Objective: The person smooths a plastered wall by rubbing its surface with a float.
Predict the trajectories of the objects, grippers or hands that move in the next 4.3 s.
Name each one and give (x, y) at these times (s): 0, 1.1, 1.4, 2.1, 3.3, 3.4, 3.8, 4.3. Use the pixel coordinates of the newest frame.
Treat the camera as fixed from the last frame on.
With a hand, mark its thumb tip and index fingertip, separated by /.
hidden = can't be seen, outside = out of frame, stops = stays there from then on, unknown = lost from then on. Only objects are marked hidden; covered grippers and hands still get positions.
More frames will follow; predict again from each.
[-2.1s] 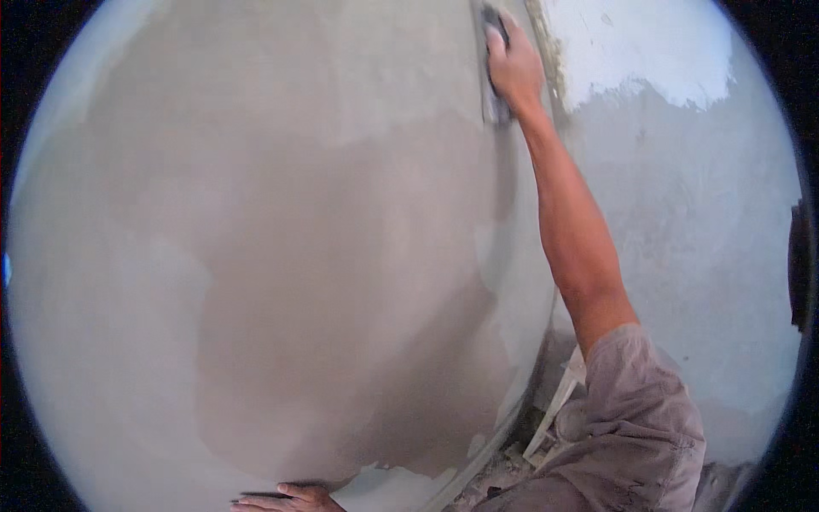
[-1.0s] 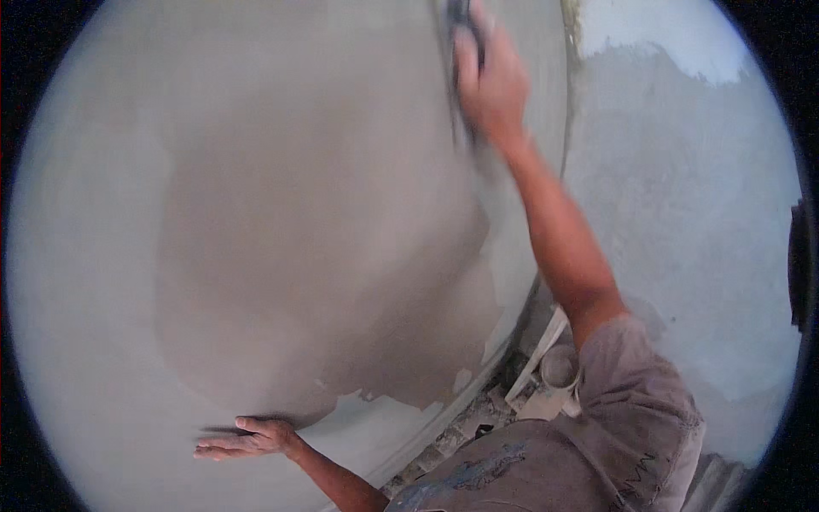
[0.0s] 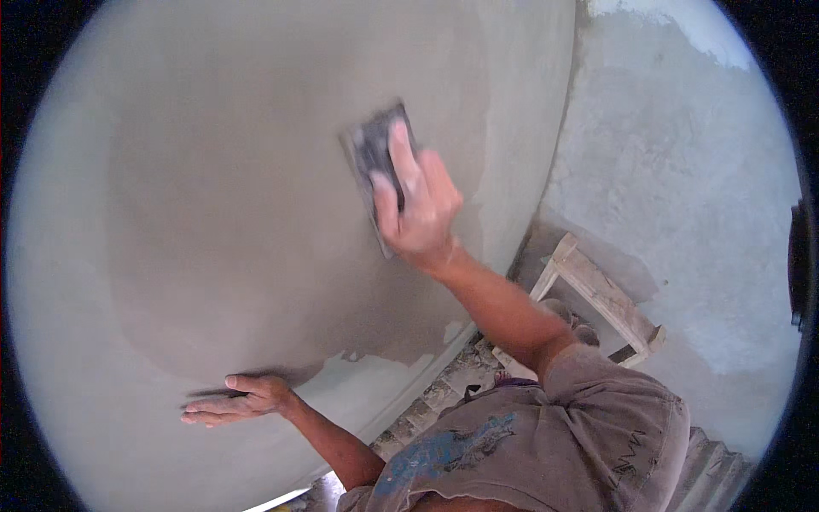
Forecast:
dark rectangular plastering float: (388, 177) (403, 243) (510, 114) (486, 182) (262, 165) (231, 53) (280, 49) outside
left hand: (224, 377)/(185, 406) (210, 401)/(174, 427) (210, 403)/(172, 427) (205, 404)/(170, 426) (222, 403)/(185, 421) (223, 398)/(185, 415) (223, 401)/(185, 418) (223, 401)/(189, 424)
right hand: (389, 150)/(408, 96) (407, 224)/(427, 189) (518, 84)/(532, 70) (499, 159)/(521, 143) (281, 112)/(272, 36) (250, 22)/outside outside unknown

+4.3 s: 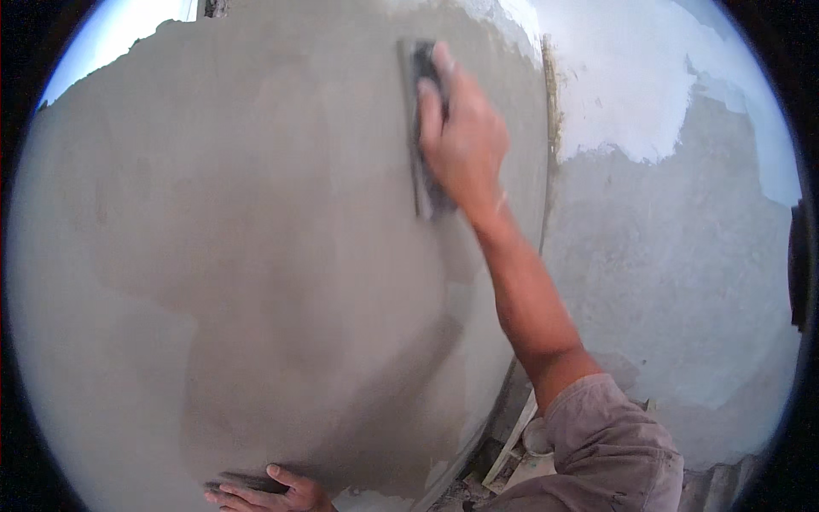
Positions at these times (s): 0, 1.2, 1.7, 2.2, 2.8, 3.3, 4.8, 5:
dark rectangular plastering float: (429, 128) (472, 112) (499, 95) (501, 143) (499, 79) (474, 39) (439, 55) (502, 57)
left hand: (264, 468)/(218, 483) (267, 468)/(214, 477) (264, 467)/(214, 478) (260, 465)/(211, 474) (266, 467)/(209, 475) (263, 467)/(206, 473) stops
right hand: (430, 82)/(444, 49) (466, 93)/(479, 65) (502, 70)/(512, 58) (504, 122)/(514, 108) (505, 66)/(514, 53) (471, 20)/(474, 1) (456, 27)/(458, 6) (486, 26)/(494, 12)

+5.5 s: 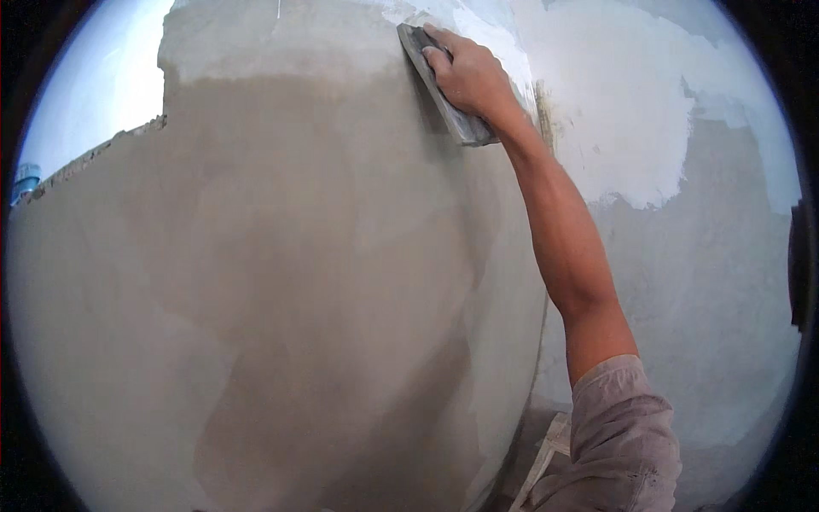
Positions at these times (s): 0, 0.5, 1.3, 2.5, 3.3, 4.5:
dark rectangular plastering float: (442, 87) (424, 96) (256, 74) (513, 153) (465, 138) (418, 182)
right hand: (431, 41)/(431, 21) (416, 62)/(418, 30) (245, 9)/outside (505, 127)/(514, 109) (449, 118)/(450, 86) (419, 153)/(396, 111)

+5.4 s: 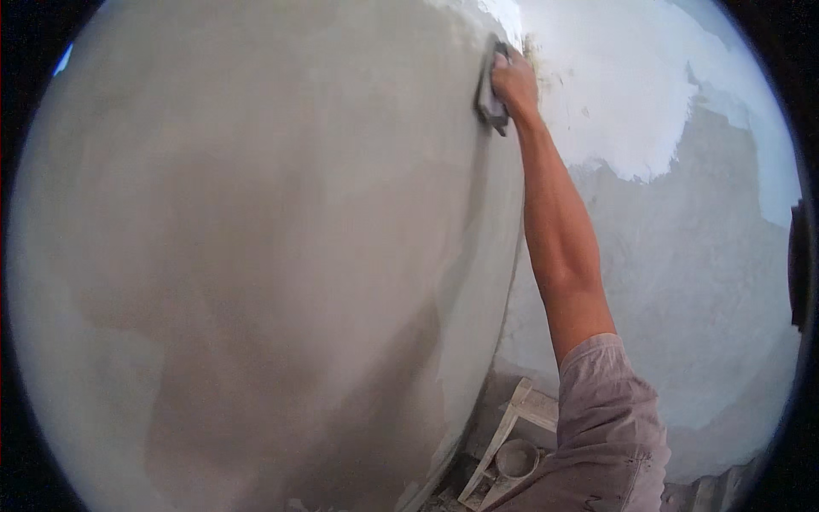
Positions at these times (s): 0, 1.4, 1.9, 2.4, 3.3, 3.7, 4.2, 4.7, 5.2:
dark rectangular plastering float: (494, 84) (512, 80) (519, 141) (509, 102) (509, 97) (512, 103) (499, 95) (505, 132) (527, 116)
right hand: (489, 54)/(497, 38) (517, 63)/(521, 52) (525, 122)/(530, 111) (511, 81)/(518, 68) (513, 75)/(520, 60) (517, 79)/(525, 70) (502, 67)/(512, 50) (511, 105)/(516, 91) (520, 92)/(500, 55)

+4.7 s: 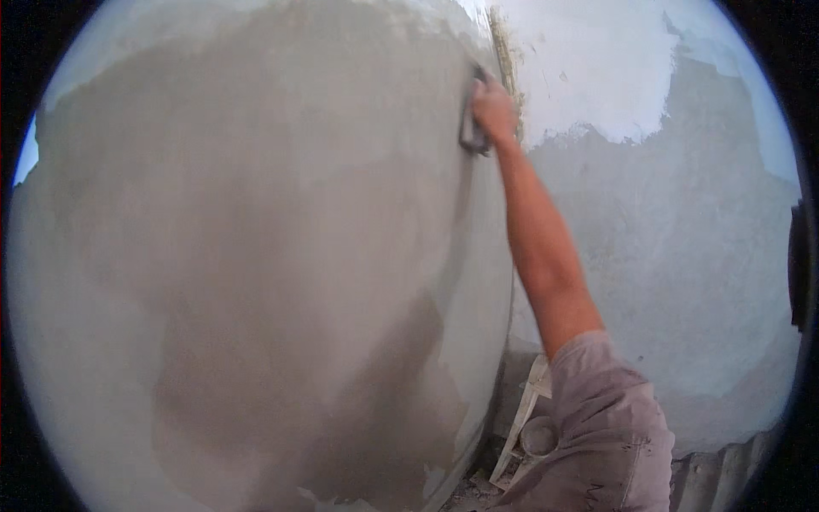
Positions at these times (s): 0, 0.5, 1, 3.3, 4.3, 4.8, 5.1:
dark rectangular plastering float: (476, 110) (498, 91) (513, 85) hidden (105, 356) (220, 354) (207, 366)
right hand: (476, 82)/(481, 67) (487, 67)/(459, 32) (500, 67)/(485, 44) unknown

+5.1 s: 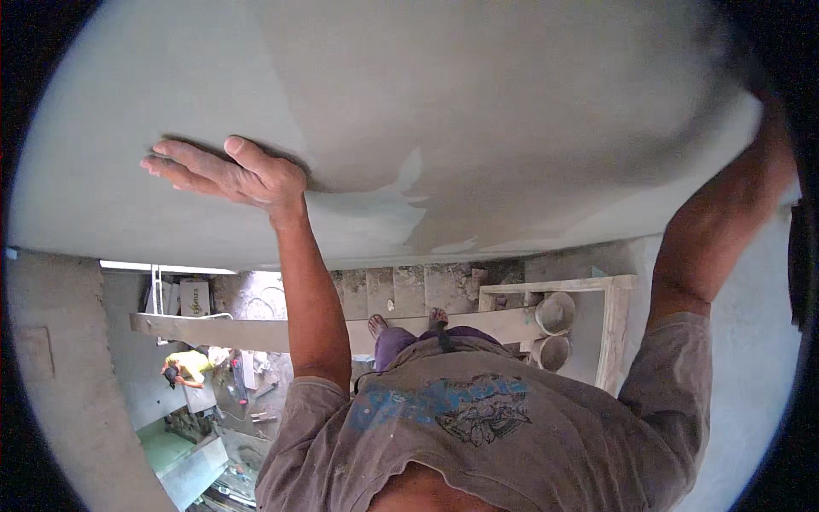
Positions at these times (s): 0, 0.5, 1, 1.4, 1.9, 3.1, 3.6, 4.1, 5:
dark rectangular plastering float: (727, 80) (700, 53) hidden hidden (730, 107) (666, 82) (666, 90) (641, 95) (673, 158)
left hand: (232, 134)/(161, 140) (238, 153)/(164, 157) (241, 159)/(178, 159) (163, 229)/(140, 242) (125, 281)/(119, 284) (186, 236)/(181, 240) (197, 220)/(184, 218) (178, 215)/(158, 227) (176, 211)/(149, 214)

